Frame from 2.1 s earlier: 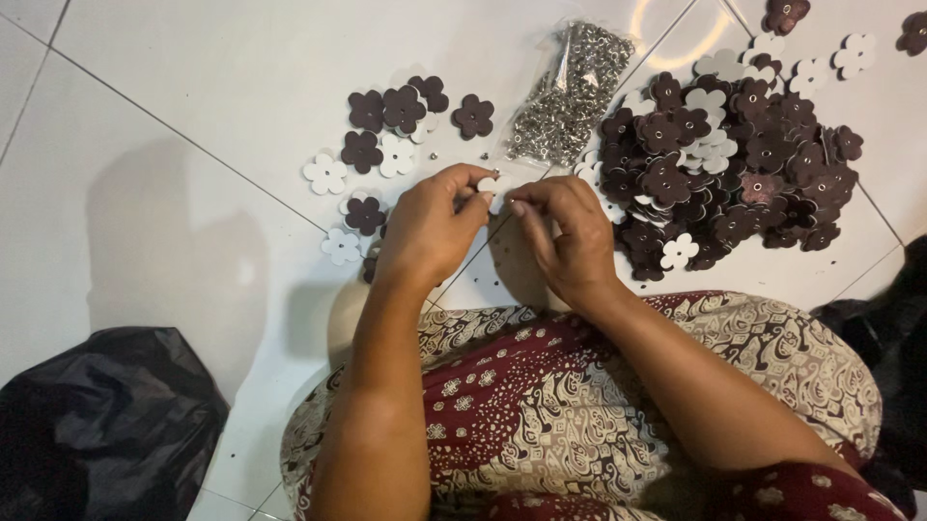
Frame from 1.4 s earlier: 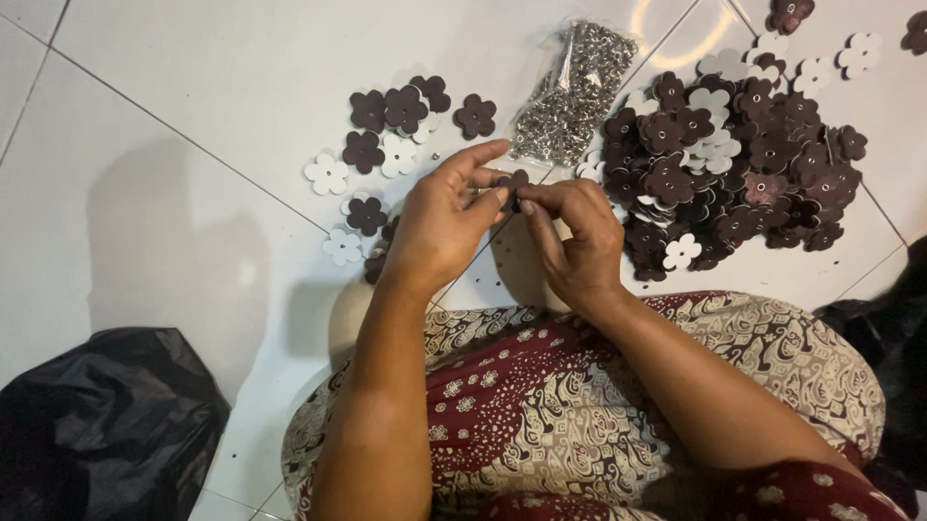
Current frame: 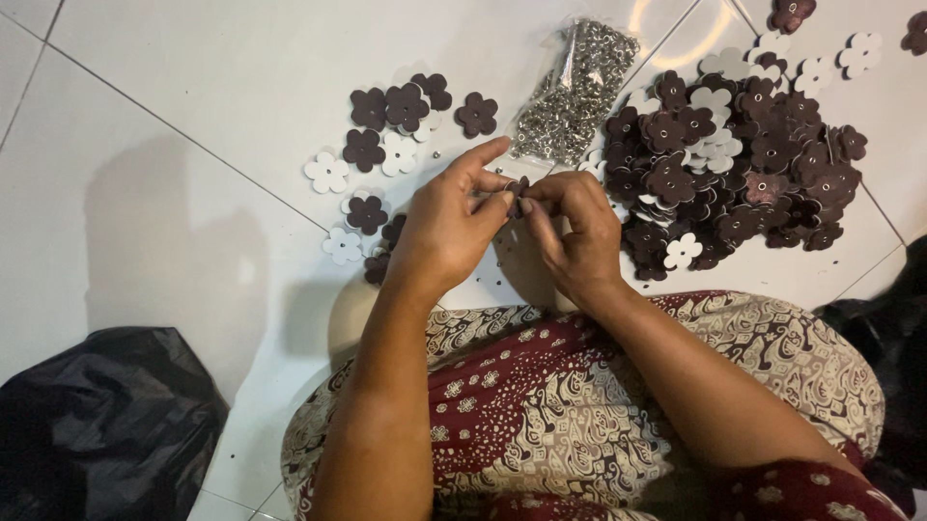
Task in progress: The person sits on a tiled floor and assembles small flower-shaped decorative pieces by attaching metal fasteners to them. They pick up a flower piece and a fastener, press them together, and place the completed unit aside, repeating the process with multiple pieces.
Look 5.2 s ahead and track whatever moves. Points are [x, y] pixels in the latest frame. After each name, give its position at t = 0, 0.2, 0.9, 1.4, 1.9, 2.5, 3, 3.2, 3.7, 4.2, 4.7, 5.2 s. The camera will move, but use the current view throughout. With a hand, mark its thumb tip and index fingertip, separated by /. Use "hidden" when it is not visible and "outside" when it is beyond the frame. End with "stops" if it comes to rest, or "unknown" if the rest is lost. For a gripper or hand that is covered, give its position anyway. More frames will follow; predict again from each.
brown and white flower piece: [517, 195] [516, 195] [511, 199] [525, 194] [538, 194] [521, 198] [516, 210] [513, 204] [514, 196] [522, 202] [567, 182] [702, 159]
left hand: [507, 198]/[503, 143] [506, 195]/[506, 139] [503, 203]/[501, 140] [512, 205]/[504, 137] [523, 213]/[532, 137] [516, 207]/[512, 129] [513, 216]/[521, 131] [511, 211]/[516, 136] [510, 200]/[531, 143] [518, 206]/[545, 145] [460, 192]/[456, 160] [443, 264]/[428, 230]
right hand: [528, 201]/[537, 196] [524, 203]/[535, 198] [536, 201]/[538, 178] [535, 202]/[543, 175] [537, 205]/[549, 168] [532, 206]/[535, 187] [527, 220]/[528, 214] [529, 215]/[534, 209] [540, 209]/[543, 198] [547, 208]/[549, 195] [586, 187]/[576, 164] [583, 174]/[582, 168]

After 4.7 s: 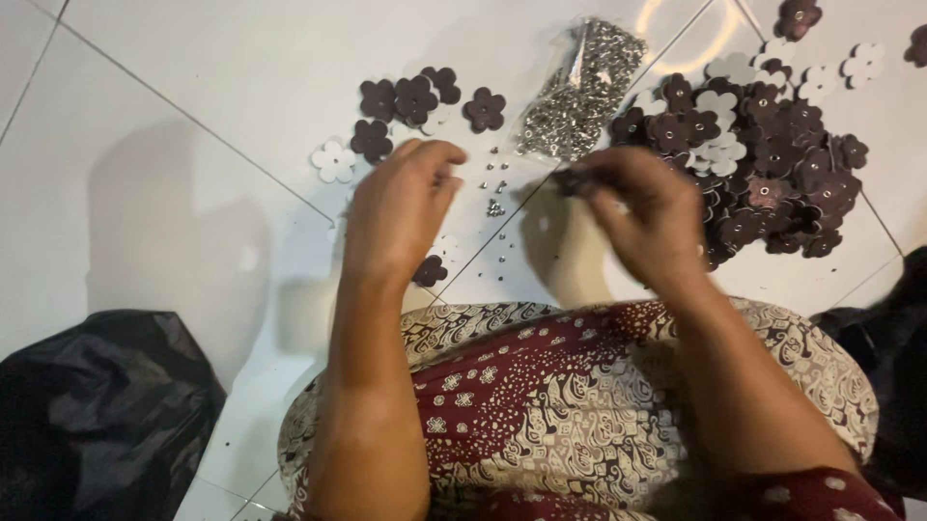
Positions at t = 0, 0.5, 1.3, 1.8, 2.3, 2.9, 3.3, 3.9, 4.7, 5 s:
brown and white flower piece: [571, 182] [711, 160] stops
brown and white flower piece: hidden [447, 247] [464, 214] [477, 190] [484, 195] [502, 189] [507, 197] [517, 199] [508, 206] [598, 181]
left hand: [463, 190]/[460, 158] [443, 262]/[429, 227] [428, 225]/[428, 231] [469, 181]/[461, 165] [477, 183]/[478, 169] [493, 200]/[486, 143] [501, 207]/[495, 143] [508, 211]/[511, 147] [506, 221]/[524, 158] [432, 241]/[422, 213]
right hand: [588, 189]/[579, 166] [586, 177]/[585, 170] [498, 245]/[495, 232] [535, 201]/[534, 187] [532, 208]/[528, 196] [525, 213]/[520, 203] [522, 217]/[519, 206] [526, 214]/[538, 199] [524, 220]/[530, 198] [616, 189]/[616, 170]

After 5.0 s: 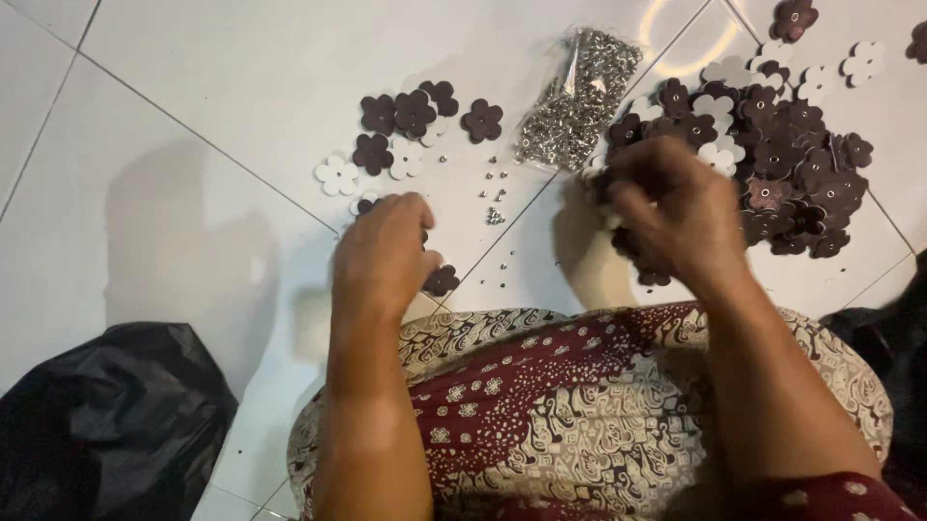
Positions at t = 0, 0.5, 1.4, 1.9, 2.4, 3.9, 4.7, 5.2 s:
brown and white flower piece: hidden hidden hidden hidden hidden [452, 201] [526, 231] [533, 240]
dark brown flower piece: [439, 98] [439, 98] [439, 98] [420, 122] [491, 194] stops
left hand: [438, 248]/[428, 221] [459, 124]/[427, 60] [467, 102]/[440, 28] [517, 120]/[508, 58] [459, 90]/[397, 4] [474, 209]/[461, 198] [521, 228]/[532, 206] [518, 241]/[529, 211]
right hand: [621, 193]/[619, 173] [468, 312]/[442, 288] [468, 196]/[434, 161] [543, 211]/[507, 187] [530, 354]/[526, 359] [575, 252]/[570, 248] [567, 242]/[563, 236] [561, 244]/[560, 232]

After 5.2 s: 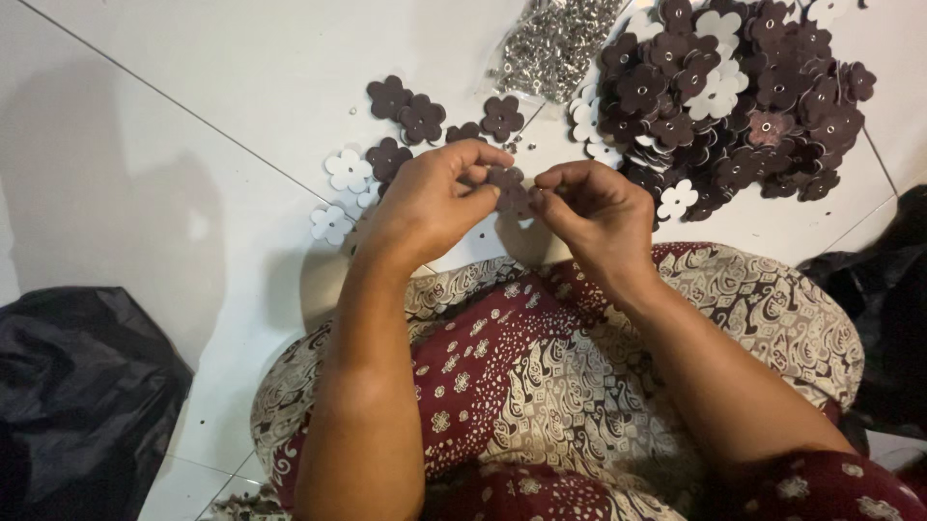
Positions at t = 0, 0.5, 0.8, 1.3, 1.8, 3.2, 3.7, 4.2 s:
left hand: [495, 194]/[506, 162] [498, 200]/[509, 168] [502, 204]/[514, 176] [510, 207]/[516, 179] [498, 214]/[498, 164] [464, 202]/[449, 167] [451, 191]/[443, 155] [471, 166]/[471, 147]
right hand: [541, 197]/[539, 184] [523, 210]/[520, 193] [521, 212]/[528, 202] [528, 206]/[531, 178] [517, 220]/[517, 198] [549, 161]/[557, 145] [538, 169]/[548, 159] [525, 180]/[523, 175]

